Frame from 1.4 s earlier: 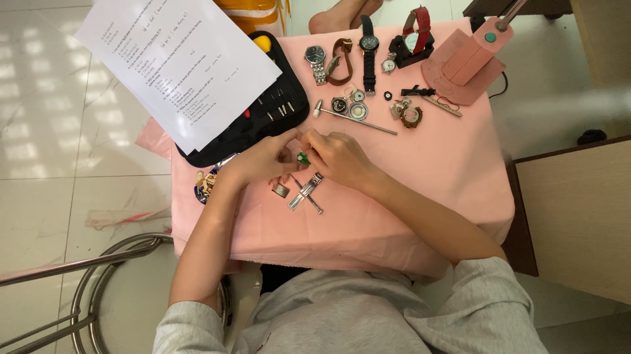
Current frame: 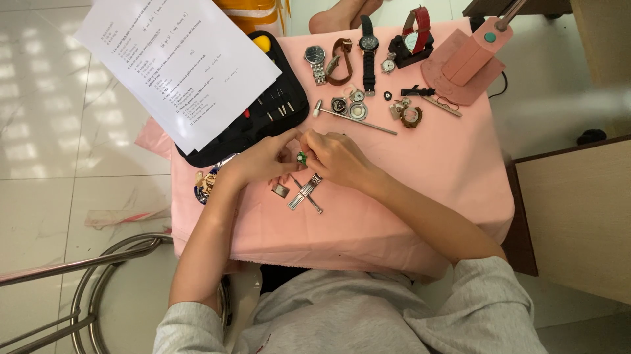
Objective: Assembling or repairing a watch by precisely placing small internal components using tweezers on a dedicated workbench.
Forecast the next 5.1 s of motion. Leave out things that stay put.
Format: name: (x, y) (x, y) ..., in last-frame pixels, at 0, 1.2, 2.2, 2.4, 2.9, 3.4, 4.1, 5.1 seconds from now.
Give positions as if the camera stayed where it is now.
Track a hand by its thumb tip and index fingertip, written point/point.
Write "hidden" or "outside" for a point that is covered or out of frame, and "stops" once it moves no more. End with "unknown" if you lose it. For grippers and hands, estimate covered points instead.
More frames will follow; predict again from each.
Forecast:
right hand: (309, 152)/(309, 149) (308, 150)/(309, 150) (309, 148)/(308, 147) (309, 148)/(306, 145) (308, 148)/(301, 142) (308, 149)/(299, 140) (308, 150)/(298, 138) (307, 150)/(295, 126)

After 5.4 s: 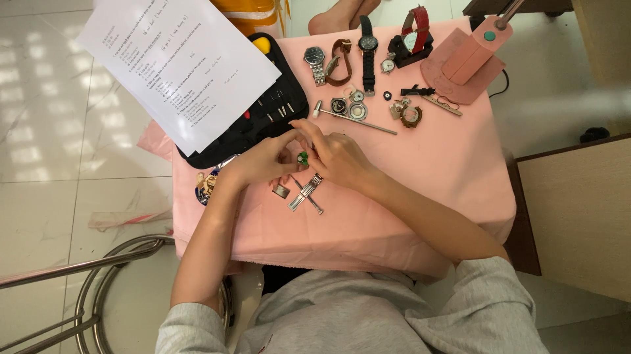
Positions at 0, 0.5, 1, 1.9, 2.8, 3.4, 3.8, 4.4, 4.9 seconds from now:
left hand: (301, 172)/(307, 153) (300, 173)/(308, 150) (300, 173)/(309, 146) (301, 173)/(309, 146) (303, 171)/(308, 143) (301, 172)/(309, 145) (302, 173)/(310, 141) stops
right hand: (310, 149)/(297, 120) (307, 146)/(303, 139) (309, 146)/(300, 135) (309, 148)/(299, 134) (310, 150)/(299, 139) (310, 150)/(298, 137) (312, 150)/(300, 134) (312, 151)/(299, 132) (315, 145)/(302, 128)

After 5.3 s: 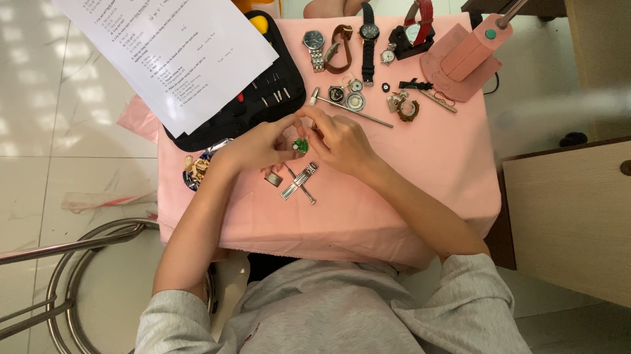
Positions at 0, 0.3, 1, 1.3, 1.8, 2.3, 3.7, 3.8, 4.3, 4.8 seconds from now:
right hand: (311, 131)/(300, 113) (311, 128)/(299, 108) (309, 132)/(294, 110) (309, 132)/(294, 110) (305, 138)/(291, 118) (308, 136)/(296, 114) (306, 138)/(302, 130) (306, 139)/(302, 130) (307, 138)/(299, 114) (304, 142)/(298, 129)

